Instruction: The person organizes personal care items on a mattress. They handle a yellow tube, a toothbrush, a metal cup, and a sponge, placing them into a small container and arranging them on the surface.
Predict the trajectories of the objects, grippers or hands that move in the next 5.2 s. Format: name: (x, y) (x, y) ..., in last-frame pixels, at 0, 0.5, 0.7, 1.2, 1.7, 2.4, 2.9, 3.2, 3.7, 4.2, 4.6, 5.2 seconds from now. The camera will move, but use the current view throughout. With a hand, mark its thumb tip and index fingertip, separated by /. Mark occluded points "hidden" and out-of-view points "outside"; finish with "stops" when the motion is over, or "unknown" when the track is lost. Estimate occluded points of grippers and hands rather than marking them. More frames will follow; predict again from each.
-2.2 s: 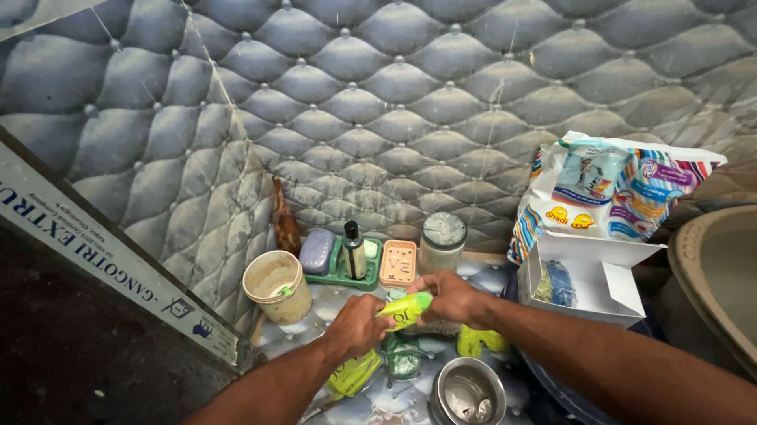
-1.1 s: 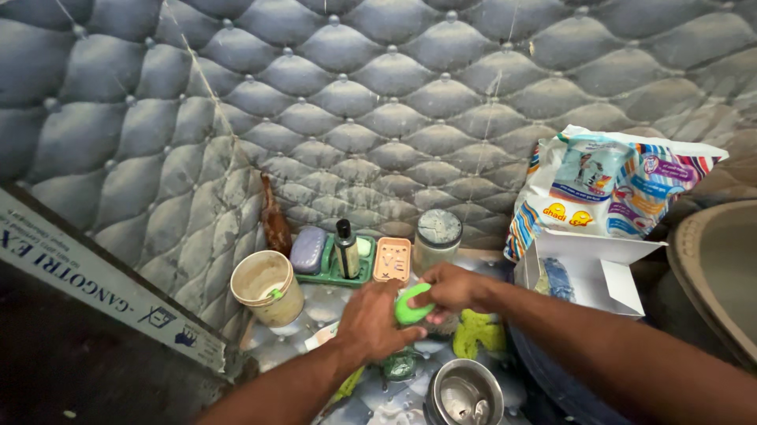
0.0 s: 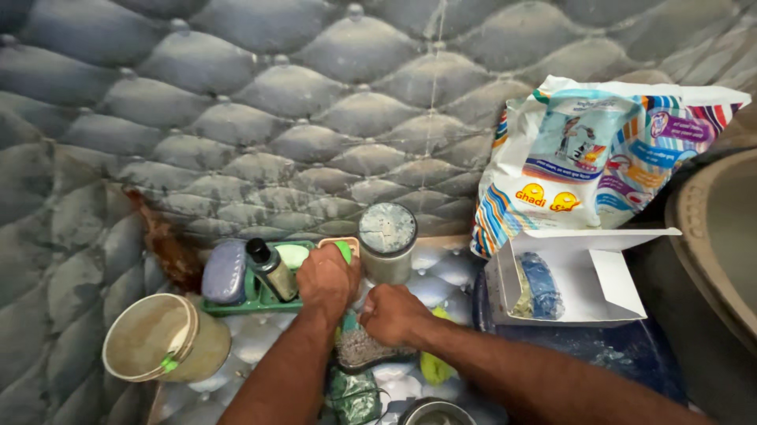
green soap bar: (342, 253) (341, 268) (338, 270) (337, 277) stops
yellow-green JO soap wrapper: (314, 357) (314, 357) (314, 357) (298, 380) (267, 376) (295, 359) (347, 287) (430, 172) outside (629, 11) (322, 334) (328, 313)
yellow-green soap multipack: (302, 407) (302, 407) (302, 407) (302, 407) (302, 407) (310, 401) (327, 369) (387, 326) (450, 238) (336, 315) (302, 278) (304, 275)
grey-brown scrub brush: (368, 347) (361, 357) (366, 371) (395, 325) (416, 376) stops
left hand: (358, 259)/(335, 259) (340, 266)/(323, 259) (334, 272)/(324, 261) (298, 361)/(291, 344) (272, 345)/(286, 340) outside/(296, 403) outside/(308, 395) outside/(382, 386) (491, 366)/(473, 322) (330, 320)/(337, 320) (258, 257)/(267, 275) (200, 255)/(241, 282)
right hand: (361, 320)/(370, 317) (361, 374)/(369, 326) (391, 407)/(374, 348) (417, 335)/(419, 306) (303, 395)/(304, 379) (298, 387)/(297, 392) (325, 312)/(340, 317) (395, 183)/(416, 198) (506, 17)/(527, 64) (521, 50)/(523, 60) (311, 343)/(316, 356) (312, 325)/(312, 327)

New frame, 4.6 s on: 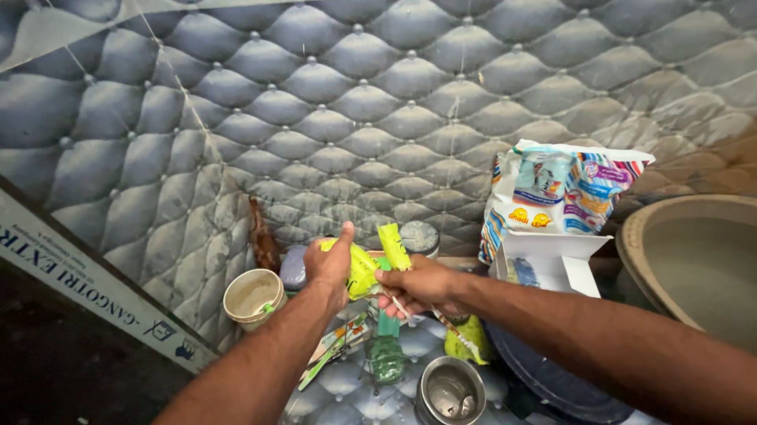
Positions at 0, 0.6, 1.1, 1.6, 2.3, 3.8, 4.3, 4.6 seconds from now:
yellow-green JO soap wrapper: (394, 248) (399, 235) (413, 217) (430, 192) (430, 175) (391, 237) (397, 236) (403, 227)
yellow-green soap multipack: (356, 269) (358, 267) (378, 249) (386, 233) (398, 224) (338, 303) (330, 299) (325, 298)
left hand: (350, 226)/(350, 243) (318, 223)/(330, 250) (358, 213)/(357, 219) (378, 203)/(373, 221) (400, 218)/(402, 231) (336, 314)/(323, 291) (336, 312)/(319, 311) (332, 317)/(303, 303)
right hand: (378, 274)/(377, 289) (380, 264)/(379, 267) (393, 225)/(398, 237) (406, 203)/(403, 222) (401, 193)/(402, 218) (399, 264)/(408, 260) (403, 270)/(407, 268) (400, 259)/(413, 264)

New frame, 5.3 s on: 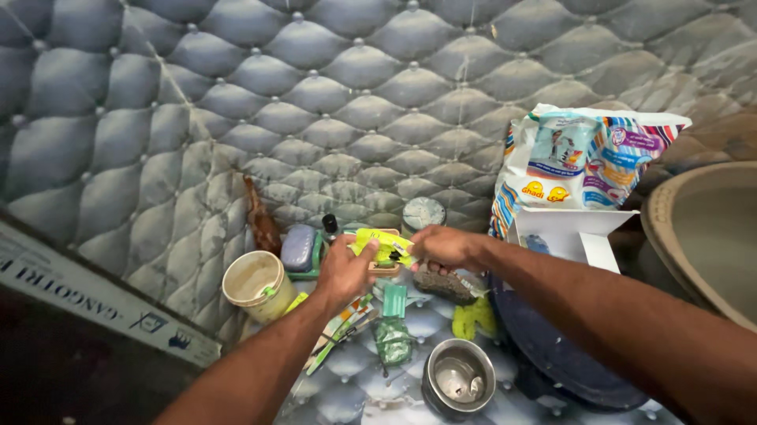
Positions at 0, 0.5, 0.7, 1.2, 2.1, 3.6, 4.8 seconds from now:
yellow-green JO soap wrapper: (383, 246) (349, 302) (353, 333) (386, 364) stops
dark green plastic packet: (394, 340) (394, 340) (394, 340) (394, 340) (416, 286) (580, 248) (563, 253)
left hand: (373, 244)/(363, 247) (332, 277)/(331, 296) (345, 308)/(335, 319) (363, 314)/(362, 283) (433, 302)/(404, 250) (414, 297)/(414, 246) (381, 322)/(386, 305)
right hand: (412, 251)/(410, 261) (423, 288)/(435, 258) (421, 342)/(436, 324) (442, 306)/(445, 305) (412, 272)/(408, 286) (573, 243)/(585, 249) (462, 313)/(483, 303)

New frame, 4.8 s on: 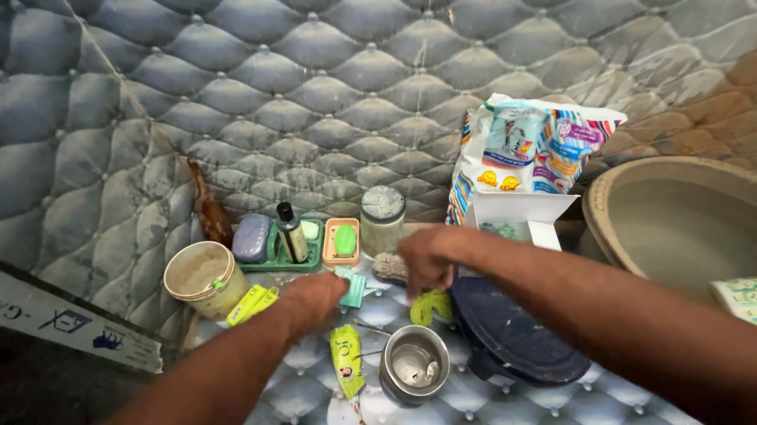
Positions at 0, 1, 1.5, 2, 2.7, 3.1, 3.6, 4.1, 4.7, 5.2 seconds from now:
steel cup: (415, 364) (378, 297) (372, 278) (379, 247) (415, 237) (430, 250) (412, 259) (422, 255) (422, 211) (426, 166)
white patterned plastic mug: (738, 299) (738, 299) (738, 299) outside outside stops
left hand: (331, 315)/(337, 297) (364, 330)/(371, 281) (355, 299)/(355, 286) (366, 275)/(362, 245) (410, 267)/(399, 232) (427, 279)/(413, 256) (387, 276)/(385, 269) (402, 272)/(400, 255) (401, 173)/(402, 207) (386, 153)/(424, 185)
right hand: (412, 302)/(432, 291) (379, 283)/(392, 267) (408, 238)/(418, 247) (674, 235)/(679, 245) (630, 188)/(620, 194) (448, 192)/(436, 206) (699, 233)/(683, 239) (437, 186)/(421, 206) (439, 182)/(468, 177) (439, 148)/(470, 135)

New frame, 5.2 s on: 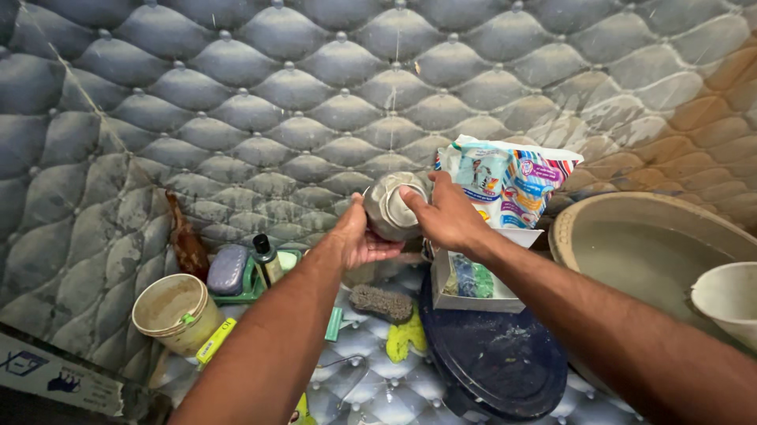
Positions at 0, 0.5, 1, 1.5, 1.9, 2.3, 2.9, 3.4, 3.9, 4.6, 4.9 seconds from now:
steel cup: (395, 207) (395, 246) (354, 305) (375, 310) (377, 295) (385, 228) (388, 170) (401, 176) (391, 178) (386, 186) (368, 198)
jar with grey lid: (351, 251) (351, 251) (351, 251) (351, 251) (351, 251) (351, 251) (351, 251) (365, 242) (394, 242) (354, 242) (356, 256)
left hand: (358, 192)/(396, 222) (392, 217)/(374, 229) (341, 343)/(329, 310) (376, 338)/(359, 307) (367, 257)/(361, 278) (334, 212)/(335, 227) (347, 247)/(324, 215) (376, 259)/(350, 211) (404, 260)/(386, 215) (365, 254)/(343, 211) (361, 260)/(343, 219)
right hand: (404, 192)/(435, 178) (555, 152)/(578, 128) (655, 289)/(633, 292) (381, 300)/(376, 286) (368, 254)/(371, 271) (412, 215)/(393, 246) (424, 166)/(398, 186) (441, 169)/(406, 193) (427, 168)/(390, 203) (419, 170)/(399, 202) (380, 186)/(385, 203)

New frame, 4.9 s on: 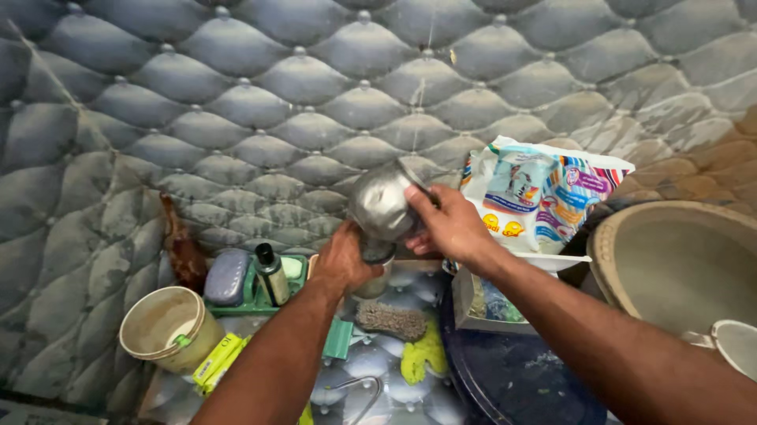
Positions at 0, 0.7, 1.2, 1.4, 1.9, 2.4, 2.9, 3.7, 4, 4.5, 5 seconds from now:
grey-brown scrub brush: (390, 320) (390, 320) (390, 320) (380, 318) (387, 300) (398, 293) (385, 304) (379, 309) (377, 311) (377, 310) (343, 315)
steel cup: (388, 201) (369, 219) stops
teal ridged soap bar: (338, 339) (338, 339) (338, 339) (338, 339) (346, 347) (324, 384) outside stops
yellow-green scrub sponge: (423, 355) (423, 355) (423, 355) (423, 355) (423, 355) (437, 358) (355, 379) (354, 331) (364, 359) stops
left hand: (380, 272)/(359, 224) (340, 274)/(312, 211) (314, 309)/(313, 286) (310, 359)/(307, 338) (349, 369)/(341, 334) (432, 379)/(431, 332) (340, 397)/(342, 360) (329, 338)/(309, 340) (327, 365)/(310, 352) (326, 362)/(314, 340) (327, 347)/(323, 305)
right hand: (408, 191)/(411, 210) (375, 237)/(390, 218) (374, 318)/(388, 308) (404, 340)/(400, 311) (386, 326)/(412, 309) (389, 300)/(421, 290) (389, 331)/(405, 314) (368, 346)/(365, 328) (391, 347)/(381, 311) (399, 331)/(394, 304) (363, 336)/(350, 300)

